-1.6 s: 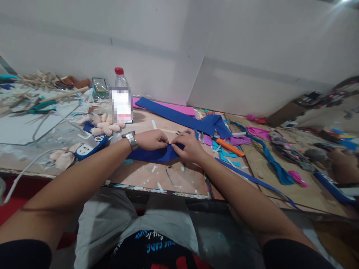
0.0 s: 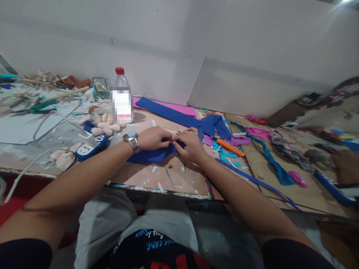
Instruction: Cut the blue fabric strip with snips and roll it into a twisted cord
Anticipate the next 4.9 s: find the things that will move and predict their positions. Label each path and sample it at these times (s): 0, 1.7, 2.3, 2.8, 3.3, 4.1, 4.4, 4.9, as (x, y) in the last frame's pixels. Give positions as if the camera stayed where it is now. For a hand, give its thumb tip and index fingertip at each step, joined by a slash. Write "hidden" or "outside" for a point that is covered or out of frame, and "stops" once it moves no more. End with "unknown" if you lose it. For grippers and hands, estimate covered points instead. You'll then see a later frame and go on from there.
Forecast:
blue fabric strip: (160, 154) (159, 149) (158, 146) (170, 152) (163, 149) (162, 147) (158, 149) (155, 149)
right hand: (174, 143)/(173, 144) (174, 144)/(174, 145) (174, 143)/(174, 143) (171, 145)/(170, 145) (171, 143)/(169, 143) (168, 143)/(167, 144) (165, 141)/(164, 141) (163, 143)/(163, 144)

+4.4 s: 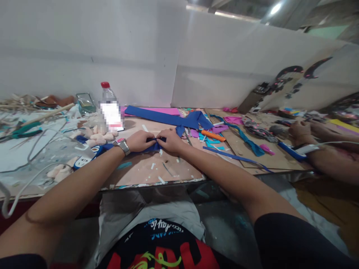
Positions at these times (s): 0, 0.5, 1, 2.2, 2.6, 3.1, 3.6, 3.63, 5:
blue fabric strip: (153, 148) (150, 148) (152, 148) (148, 150) (147, 149) (148, 149) (148, 148) (148, 148) (146, 151)

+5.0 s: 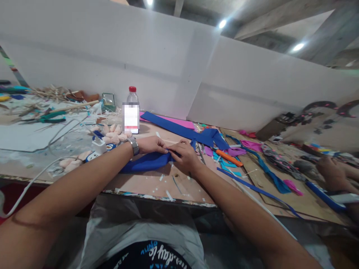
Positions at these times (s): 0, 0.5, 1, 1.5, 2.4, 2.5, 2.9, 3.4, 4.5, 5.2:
blue fabric strip: (157, 161) (156, 162) (157, 160) (158, 160) (159, 159) (158, 159) (159, 158) (161, 159) (165, 157) (165, 157)
left hand: (171, 155)/(164, 155) (162, 157)/(164, 156) (165, 152)/(162, 155) (166, 155)/(164, 155) (161, 153)/(163, 156) (161, 151)/(163, 155) (168, 151)/(164, 155) stops

